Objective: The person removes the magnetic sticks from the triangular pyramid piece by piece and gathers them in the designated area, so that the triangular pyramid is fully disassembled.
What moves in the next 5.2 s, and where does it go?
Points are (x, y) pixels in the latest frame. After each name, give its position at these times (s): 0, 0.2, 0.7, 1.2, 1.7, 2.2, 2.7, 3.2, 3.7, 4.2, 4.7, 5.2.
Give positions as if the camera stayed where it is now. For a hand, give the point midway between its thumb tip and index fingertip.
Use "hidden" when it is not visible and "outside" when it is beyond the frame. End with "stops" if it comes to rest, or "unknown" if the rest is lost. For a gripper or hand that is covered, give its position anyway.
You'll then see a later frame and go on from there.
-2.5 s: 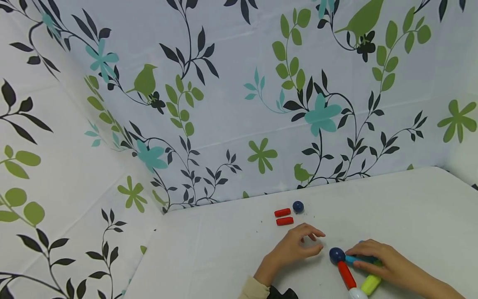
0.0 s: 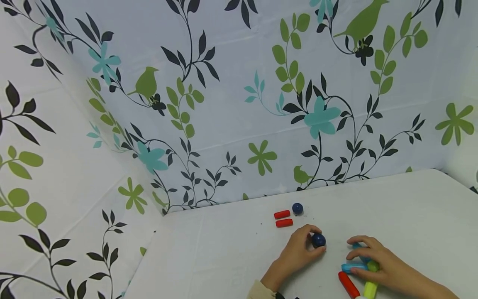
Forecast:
dark blue magnetic ball: (318, 241) (316, 238) (307, 226) (306, 220) (306, 220) stops
light blue magnetic stick: (357, 247) (362, 254) (363, 253) (363, 254) (358, 255) (354, 254) (348, 257) (345, 257) (343, 256) (337, 259) (334, 260) (328, 255)
light blue magnetic stick: (353, 267) (352, 269) (354, 269) (353, 269) (351, 272) (350, 273) (350, 278) (350, 278) (348, 278) (348, 281) stops
green magnetic ball: (373, 266) (374, 265) (375, 269) (375, 267) (372, 270) (370, 268) (367, 266) (364, 266) (362, 265) (357, 264) stops
red magnetic stick: (349, 284) (349, 285) (348, 284) (349, 284) (347, 288) (347, 289) (351, 294) (350, 294) (350, 294) (352, 296) stops
left hand: (319, 240) (315, 237) (306, 224) (305, 218) (305, 217) (304, 219) (305, 227) (326, 244) (334, 251) (341, 259) (340, 261) (333, 256)
right hand: (344, 264) (345, 262) (352, 251) (353, 255) (352, 261) (351, 261) stops

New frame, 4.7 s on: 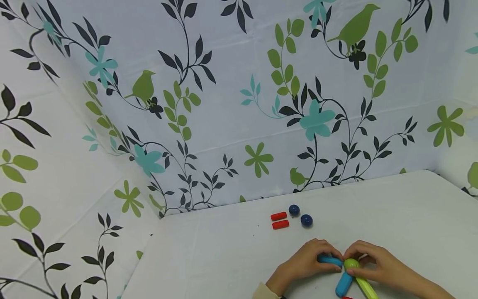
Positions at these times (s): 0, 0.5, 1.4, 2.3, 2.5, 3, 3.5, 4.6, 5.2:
light blue magnetic stick: (330, 261) (324, 256) (302, 246) (286, 235) stops
light blue magnetic stick: (344, 284) (344, 284) (344, 284) (344, 284) (344, 284) (344, 284) (342, 278) (338, 274) (340, 271)
left hand: (336, 262) (330, 257) (304, 245) (286, 232) (283, 230) (282, 230) (284, 229) (320, 250) (334, 267)

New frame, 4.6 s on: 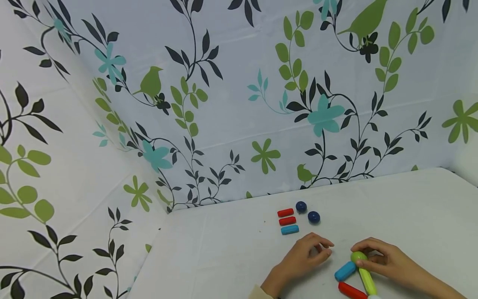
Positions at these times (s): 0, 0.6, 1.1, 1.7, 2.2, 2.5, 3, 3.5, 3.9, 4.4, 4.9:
light blue magnetic stick: (345, 272) (347, 269) (344, 268) (341, 268) (336, 264) (328, 261) (313, 251) (297, 242) (295, 240) stops
green magnetic ball: (358, 258) (358, 258) (358, 258) (358, 259) (359, 259) (359, 259) (358, 259) (356, 261) (353, 262) (345, 261) (342, 264)
yellow-green magnetic stick: (367, 282) (367, 281) (367, 281) (368, 281) (368, 282) (368, 282) (369, 282) (368, 285) (365, 282) (362, 269) (363, 270)
red magnetic stick: (353, 292) (352, 292) (352, 292) (354, 292) (354, 292) (355, 292) (354, 292) (354, 293) (352, 294) (373, 294) (375, 293)
white magnetic ball: (373, 297) (375, 298) (375, 298) (377, 298) (376, 298) (377, 298) (377, 298) (383, 295) (387, 293) (393, 291) (390, 286)
left hand: (327, 248) (341, 265) (342, 266) (341, 267) (335, 262) (328, 258) (313, 249) (297, 241) (292, 239) (289, 238) (290, 235)
right hand: (351, 254) (351, 255) (351, 254) (351, 254) (351, 254) (351, 254) (351, 254) (347, 259) (345, 262) (347, 257) (352, 266)

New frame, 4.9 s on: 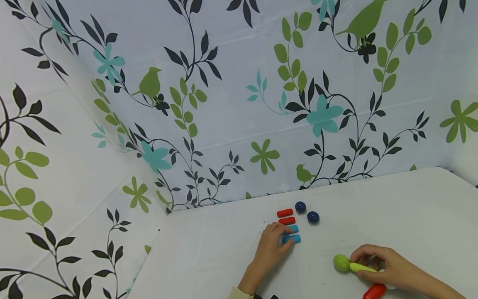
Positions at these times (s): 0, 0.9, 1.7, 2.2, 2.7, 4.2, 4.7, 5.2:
green magnetic ball: (341, 263) (335, 269) (333, 267) (332, 268) (331, 264) (319, 231) stops
yellow-green magnetic stick: (362, 269) (357, 271) (353, 270) (353, 270) (353, 272) (354, 273) (351, 272) (349, 271)
red magnetic stick: (374, 292) (371, 294) (368, 292) (368, 292) (370, 293) (370, 289) (366, 289) (362, 288)
white magnetic ball: (390, 286) (377, 272) (374, 271) (374, 271) (374, 270) (375, 273) (373, 272) (370, 272)
left hand: (289, 236) (309, 244) (336, 269) (337, 269) (335, 265) (317, 230) (316, 228) (320, 235)
right hand: (351, 265) (350, 270) (347, 268) (347, 268) (348, 269) (365, 274) unknown

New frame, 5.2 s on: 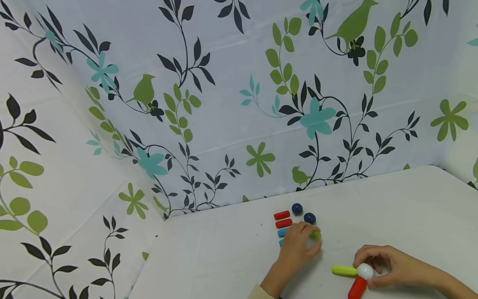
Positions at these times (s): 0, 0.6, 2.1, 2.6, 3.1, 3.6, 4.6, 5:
yellow-green magnetic stick: (344, 271) hidden (335, 270) (320, 264) (302, 260) (292, 252) stops
red magnetic stick: (358, 288) hidden (356, 289) (355, 289) (354, 289) (352, 288) (349, 288) (346, 288)
left hand: (316, 236) (329, 259) (336, 270) (320, 265) (302, 260) (291, 251) (292, 248) (300, 253)

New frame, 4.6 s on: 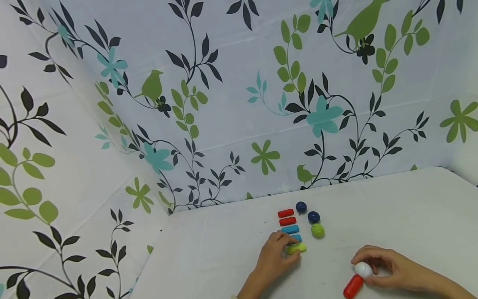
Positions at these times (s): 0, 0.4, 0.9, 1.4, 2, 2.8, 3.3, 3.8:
red magnetic stick: (353, 287) (350, 286) (339, 289) (333, 287) (329, 285) (313, 271) (300, 265) (301, 262)
white magnetic ball: (363, 270) (364, 271) (355, 278) (349, 282) stops
left hand: (295, 246) (303, 251) (314, 261) (332, 281) (333, 283) (314, 269) (299, 263) (299, 261)
right hand: (356, 268) (354, 269) (348, 274) (343, 276) stops

